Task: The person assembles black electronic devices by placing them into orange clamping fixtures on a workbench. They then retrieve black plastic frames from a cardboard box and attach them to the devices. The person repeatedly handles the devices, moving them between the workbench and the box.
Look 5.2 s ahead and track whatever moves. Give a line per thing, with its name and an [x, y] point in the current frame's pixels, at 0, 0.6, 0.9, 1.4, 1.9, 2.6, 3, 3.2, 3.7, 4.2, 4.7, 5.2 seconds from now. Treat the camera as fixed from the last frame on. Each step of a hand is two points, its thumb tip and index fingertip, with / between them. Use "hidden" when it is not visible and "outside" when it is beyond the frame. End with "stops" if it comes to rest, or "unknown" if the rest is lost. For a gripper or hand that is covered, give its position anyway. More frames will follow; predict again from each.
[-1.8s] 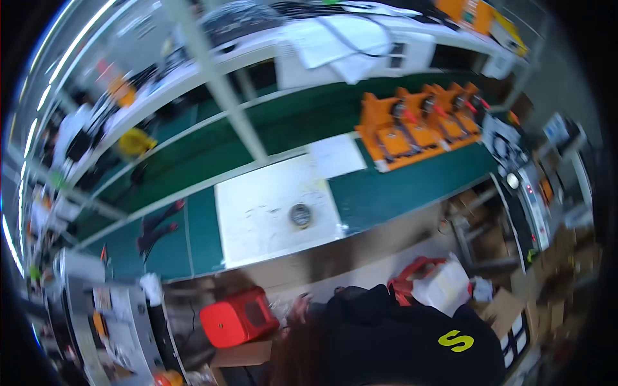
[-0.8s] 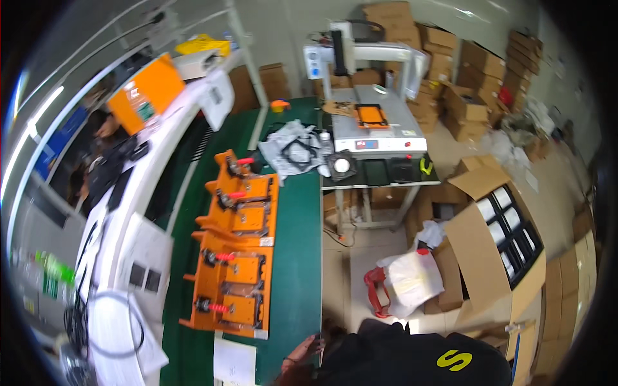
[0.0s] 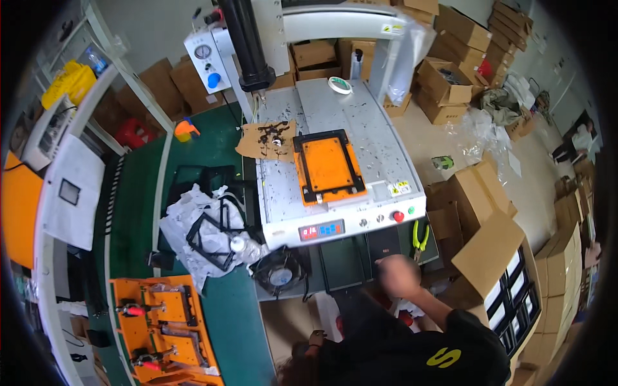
black plastic frame: [343, 262] [343, 262] [343, 262] [339, 263] [345, 310] [444, 239] [412, 248] [416, 243] [333, 176] [324, 169] [335, 175] [335, 175]
black plastic frame: [328, 166] [328, 166] [328, 166] [328, 166] [328, 166] [310, 148] [311, 151] [311, 147] [296, 290] [290, 322] [297, 321] [307, 320]
left hand: [319, 328]/[321, 329] [330, 302]/[331, 304] [319, 323]/[320, 324] [334, 302]/[335, 302] [341, 298]/[346, 270] [302, 144]/[279, 137] [329, 138]/[283, 118] [333, 138]/[278, 118] [324, 286]/[270, 332] [322, 330]/[263, 373] [327, 333]/[259, 363] [326, 324]/[274, 326]
right hand: [387, 277]/[383, 265] [368, 278]/[359, 268] [358, 284]/[349, 275] [347, 296]/[340, 286] [379, 317]/[380, 313] [429, 273]/[435, 268] [410, 281]/[414, 277] [409, 271]/[413, 270] [335, 192]/[339, 188] [329, 183]/[327, 173] [351, 197]/[348, 183] [404, 211]/[408, 200]

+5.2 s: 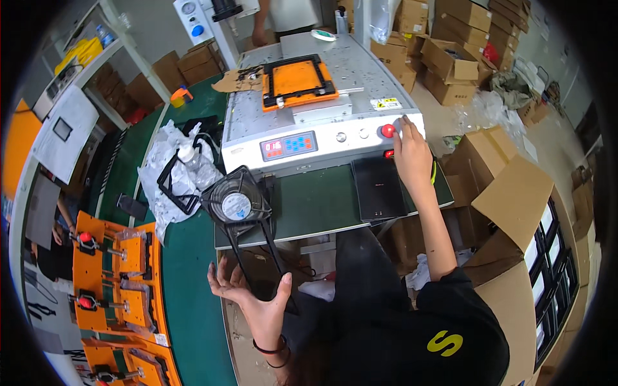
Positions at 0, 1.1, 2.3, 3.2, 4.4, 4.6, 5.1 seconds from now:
black plastic frame: [256, 262] [316, 277] [300, 285] [302, 268] [306, 278] [278, 285] [188, 307]
black back panel with logo: [379, 188] [379, 188] [379, 196] [309, 263] [305, 278] [276, 286] [186, 308]
left hand: [284, 275]/[210, 265] [287, 298]/[344, 272] [280, 300]/[296, 251] [271, 307]/[295, 232] [287, 284]/[280, 269] [267, 298]/[256, 282] [206, 331]/[195, 323]
right hand: [400, 137]/[404, 124] [340, 233]/[262, 236] [369, 230]/[393, 192] [334, 312]/[323, 273] [323, 267]/[316, 247] [292, 273]/[283, 251] [212, 304]/[192, 272]

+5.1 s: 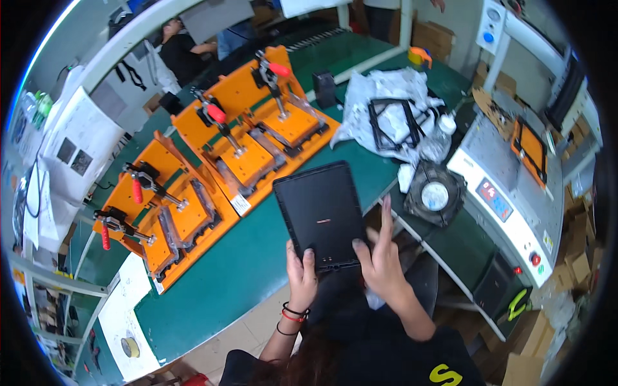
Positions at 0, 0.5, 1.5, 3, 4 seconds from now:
black plastic frame: [321, 217] [342, 167] [333, 168] [389, 216] [354, 157]
black back panel with logo: [321, 217] [343, 162] [336, 160] [395, 213] [349, 154]
assembled black device housing: hidden hidden [296, 131] [313, 164] [320, 235]
red-handled toggle clamp with orange press plate: [272, 85] [272, 85] [255, 74] [268, 70] [268, 70]
clear plastic protective film: [295, 135] [295, 135] [295, 135] [295, 135] [276, 128]
left hand: [309, 248]/[303, 230] [332, 200]/[324, 183] [259, 23]/[247, 29] [322, 194]/[343, 176] [302, 136]/[291, 121]
right hand: [358, 241]/[372, 204] [356, 215]/[352, 196] [347, 201]/[338, 193] [396, 267]/[387, 255] [361, 185]/[352, 179]

